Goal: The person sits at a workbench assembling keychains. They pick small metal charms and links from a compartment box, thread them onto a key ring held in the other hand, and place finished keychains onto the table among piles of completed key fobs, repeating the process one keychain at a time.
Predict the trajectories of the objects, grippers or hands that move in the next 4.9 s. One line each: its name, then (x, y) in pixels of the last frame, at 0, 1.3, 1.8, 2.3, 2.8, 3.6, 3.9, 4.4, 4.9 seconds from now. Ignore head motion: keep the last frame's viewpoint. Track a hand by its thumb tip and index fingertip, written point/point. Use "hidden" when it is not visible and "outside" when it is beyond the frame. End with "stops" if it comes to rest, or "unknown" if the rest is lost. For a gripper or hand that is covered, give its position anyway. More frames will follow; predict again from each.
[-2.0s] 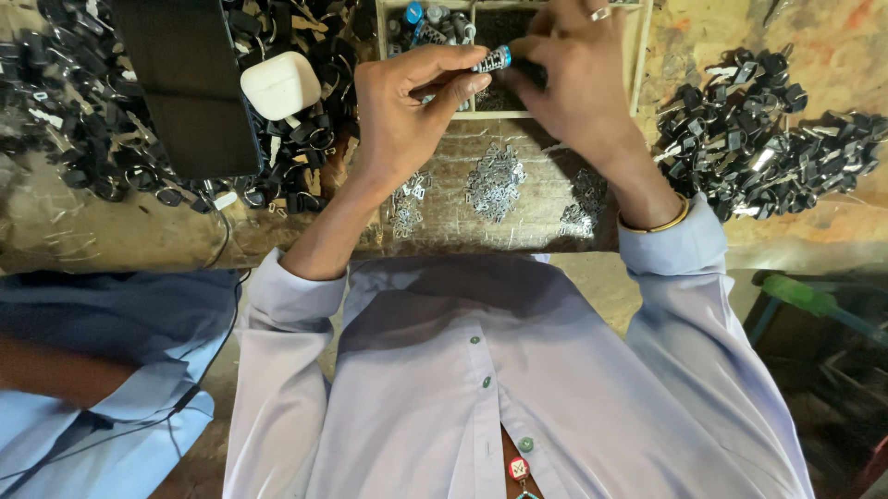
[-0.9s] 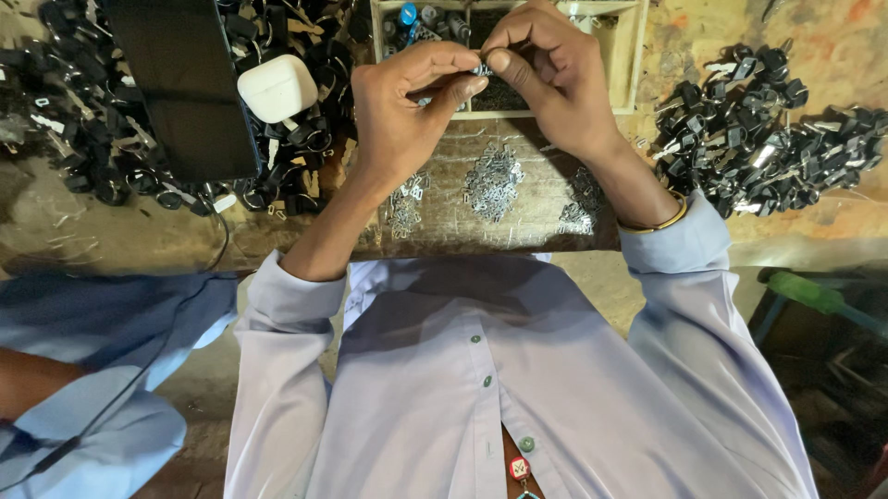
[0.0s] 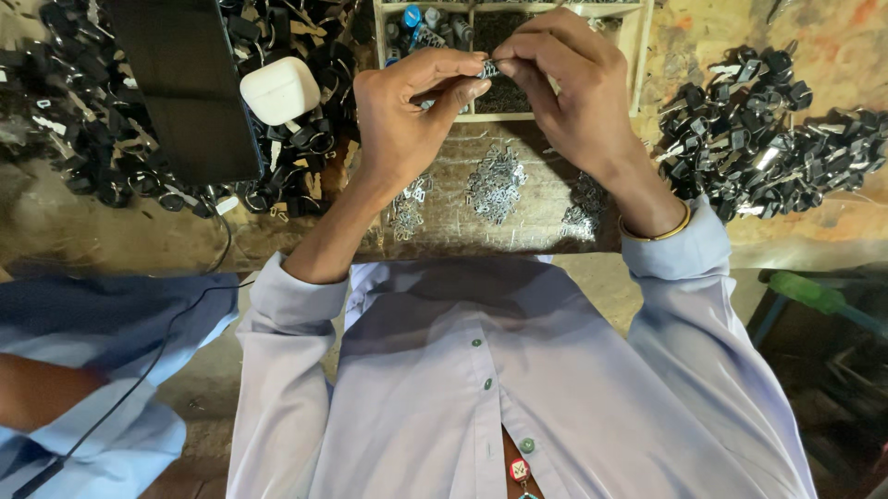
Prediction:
blue-capped metal lock cylinder: (487, 68) (488, 60) (455, 133) (457, 259) (458, 249) (458, 244) (406, 251) (429, 248) (438, 244)
left hand: (481, 83)/(477, 62) (476, 73)/(470, 58) (436, 146)/(426, 135) (451, 270)/(446, 249) (452, 260)/(443, 244) (450, 259)/(446, 244) (407, 264)/(394, 252) (428, 260)/(418, 248) (435, 258)/(426, 244)
right hand: (508, 63)/(510, 55) (578, 109)/(580, 95) (570, 176)/(591, 166) (531, 245)/(583, 192) (506, 266)/(511, 263) (469, 255)/(472, 244) (432, 262)/(430, 223) (471, 248)/(472, 234) (480, 256)/(481, 246)

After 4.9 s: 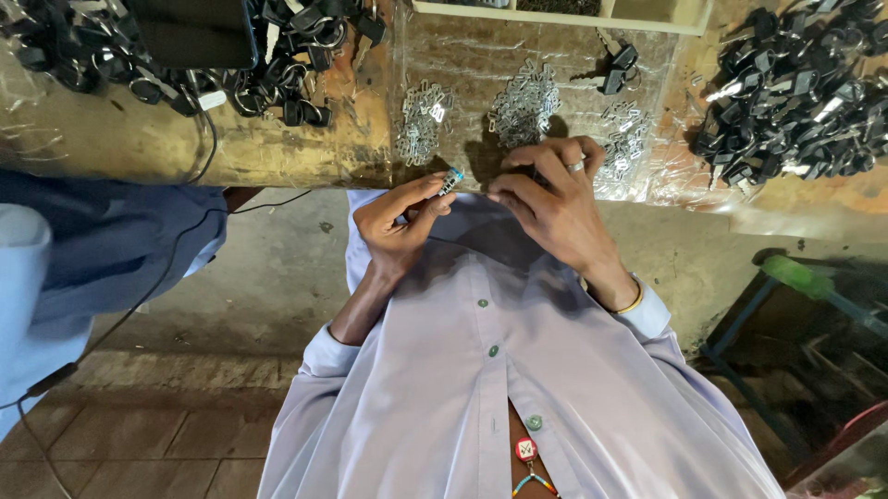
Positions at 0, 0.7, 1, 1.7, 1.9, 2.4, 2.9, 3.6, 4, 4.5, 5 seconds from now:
blue-capped metal lock cylinder: (450, 182) (448, 181) (432, 183) (471, 184) (472, 183) (452, 185) (445, 185) (458, 181) (469, 180) (477, 182) (480, 182)
left hand: (444, 198)/(436, 181) (443, 195)/(433, 180) (432, 196)/(420, 182) (463, 198)/(458, 181) (464, 198)/(459, 181) (442, 200)/(439, 183) (436, 198)/(430, 182) (449, 196)/(443, 178) (458, 195)/(454, 177) (463, 199)/(462, 180) (464, 199)/(463, 180)
right hand: (494, 199)/(498, 187) (457, 188)/(465, 180) (460, 201)/(465, 164) (489, 196)/(496, 187) (481, 189)/(497, 181) (465, 201)/(460, 185) (467, 183)/(457, 162) (488, 210)/(485, 202) (486, 196)/(487, 183) (488, 194)/(500, 172) (488, 194)/(501, 171)

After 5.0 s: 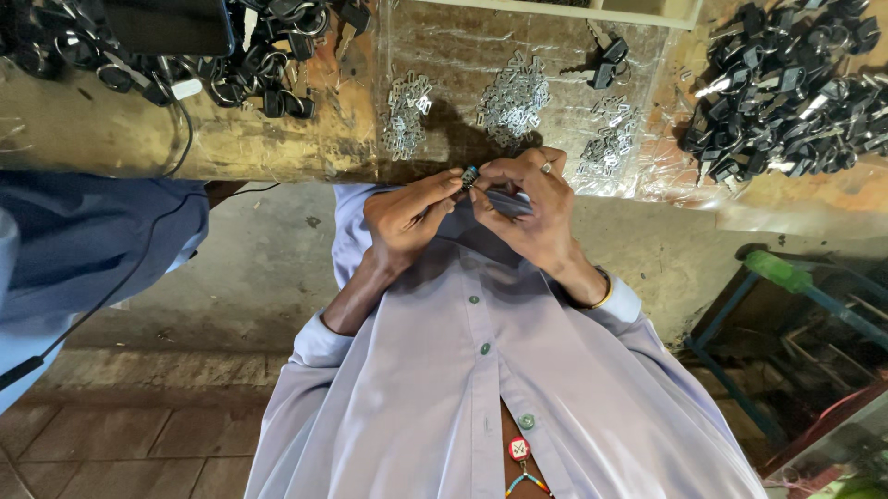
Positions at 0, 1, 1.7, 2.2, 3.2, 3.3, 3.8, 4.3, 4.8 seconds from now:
right hand: (477, 190)/(490, 166) (539, 196)/(590, 147) (487, 196)/(483, 183) (524, 178)/(547, 157) (533, 197)/(568, 164) (537, 193)/(580, 155) (541, 196)/(576, 164) (535, 215)/(541, 209) (485, 189)/(499, 174)

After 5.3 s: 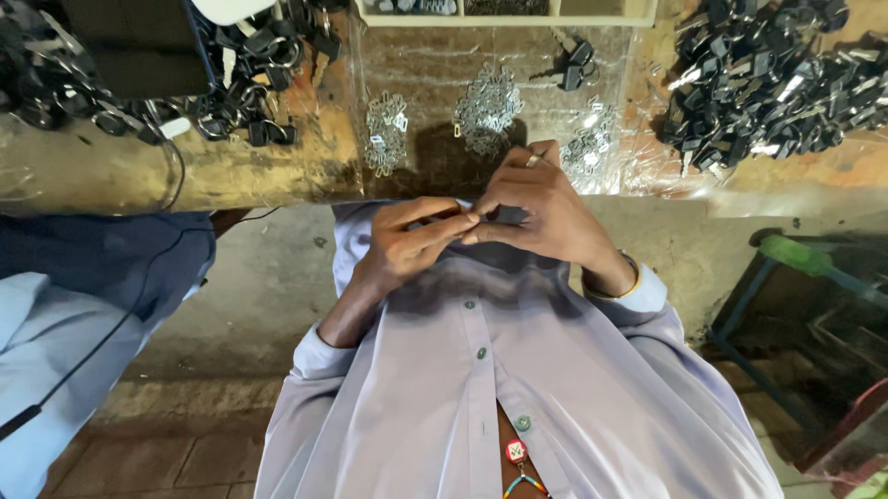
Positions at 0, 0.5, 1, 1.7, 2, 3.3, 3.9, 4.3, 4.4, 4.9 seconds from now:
blue-capped metal lock cylinder: (469, 216) (452, 204) (465, 205) hidden hidden hidden hidden hidden hidden hidden
black-headed keys on a ring: (574, 64) (604, 168) (514, 203) hidden hidden hidden hidden hidden hidden hidden
black-headed keys on a ring: hidden outside outside outside outside (573, 71) stops
left hand: (463, 225)/(466, 212) (453, 206)/(449, 193) (460, 214)/(454, 200) (474, 206)/(465, 185) (473, 209)/(466, 189) outside outside outside stops
right hand: (474, 235)/(484, 209) (587, 162)/(608, 143) (481, 210)/(484, 193) unknown

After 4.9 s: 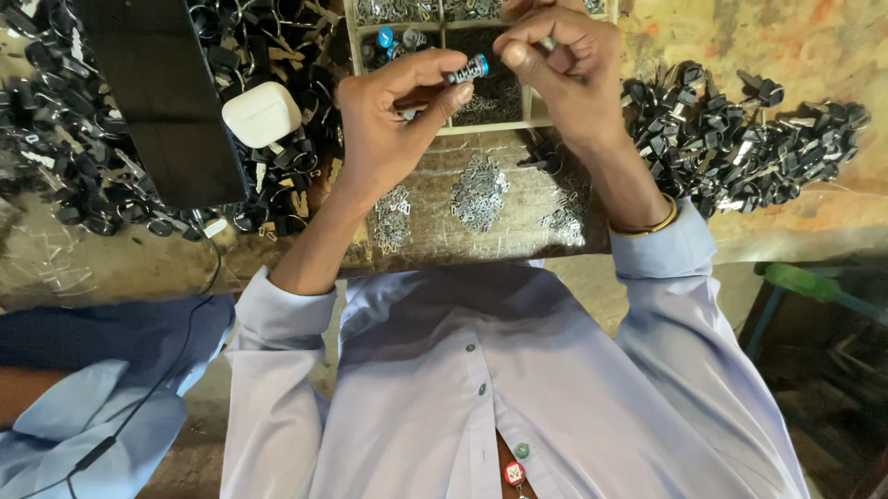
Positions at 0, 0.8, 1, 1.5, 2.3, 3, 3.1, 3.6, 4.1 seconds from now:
left hand: (465, 90)/(460, 56) (472, 100)/(458, 71) (470, 98)/(456, 76) (467, 97)/(454, 76) (464, 92)/(457, 69) (468, 95)/(461, 73) (468, 95)/(463, 73) (464, 94)/(458, 75) (466, 91)/(456, 76)
right hand: (506, 50)/(502, 44) (484, 68)/(476, 61) (480, 78)/(468, 70) (479, 80)/(467, 70) (494, 62)/(505, 56) (481, 83)/(490, 70) (485, 74)/(488, 63) (475, 76)/(467, 66) (504, 76)/(503, 66)

